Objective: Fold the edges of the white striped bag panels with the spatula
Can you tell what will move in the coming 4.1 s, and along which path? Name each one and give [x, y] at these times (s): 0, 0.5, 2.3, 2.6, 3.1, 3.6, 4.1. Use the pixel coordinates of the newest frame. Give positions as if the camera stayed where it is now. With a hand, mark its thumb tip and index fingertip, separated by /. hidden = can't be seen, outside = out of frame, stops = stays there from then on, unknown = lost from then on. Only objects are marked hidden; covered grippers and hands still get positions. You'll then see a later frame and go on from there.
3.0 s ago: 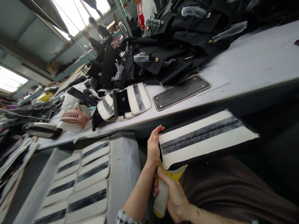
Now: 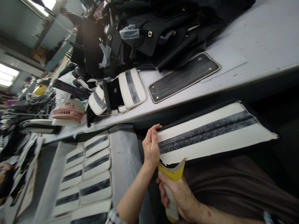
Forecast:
white striped bag body with black edges: [213, 132] [217, 132] [207, 137] [199, 141] [207, 139] [204, 139] [202, 143]
yellow forked spatula: [171, 185] [177, 185] [292, 41] stops
left hand: [154, 131]/[159, 127] [156, 130]/[161, 127] [160, 165]/[153, 152] [150, 149]/[149, 141] [153, 133]/[157, 130] [156, 134]/[159, 130] [154, 137]/[158, 131]
right hand: [160, 171]/[159, 182] [162, 170]/[163, 183] [275, 71]/[266, 58] [268, 93]/[243, 97] [230, 99]/[220, 103] [215, 105]/[209, 108] [157, 133]/[163, 138]

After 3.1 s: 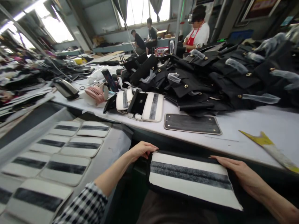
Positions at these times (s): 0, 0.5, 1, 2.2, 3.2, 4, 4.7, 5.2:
white striped bag body with black edges: [192, 178] [189, 177] [187, 178] [181, 175] [183, 175] [189, 166] [188, 175] [189, 176]
black studded base panel: [192, 123] [192, 123] [192, 123] [192, 123] [192, 123] [192, 123] [189, 121] [196, 116]
left hand: [156, 149]/[158, 149] [157, 151]/[159, 150] [155, 153]/[158, 151] [152, 153]/[156, 150] [159, 150]/[160, 150] [160, 149]/[162, 149] [157, 150]/[158, 150] [156, 148]/[151, 134]
right hand: [218, 159]/[211, 157] [207, 156]/[202, 156] [158, 151]/[160, 157] [156, 152]/[161, 157] [219, 148]/[207, 155] [203, 143]/[197, 141] [213, 130]/[210, 128] [231, 120]/[224, 115]

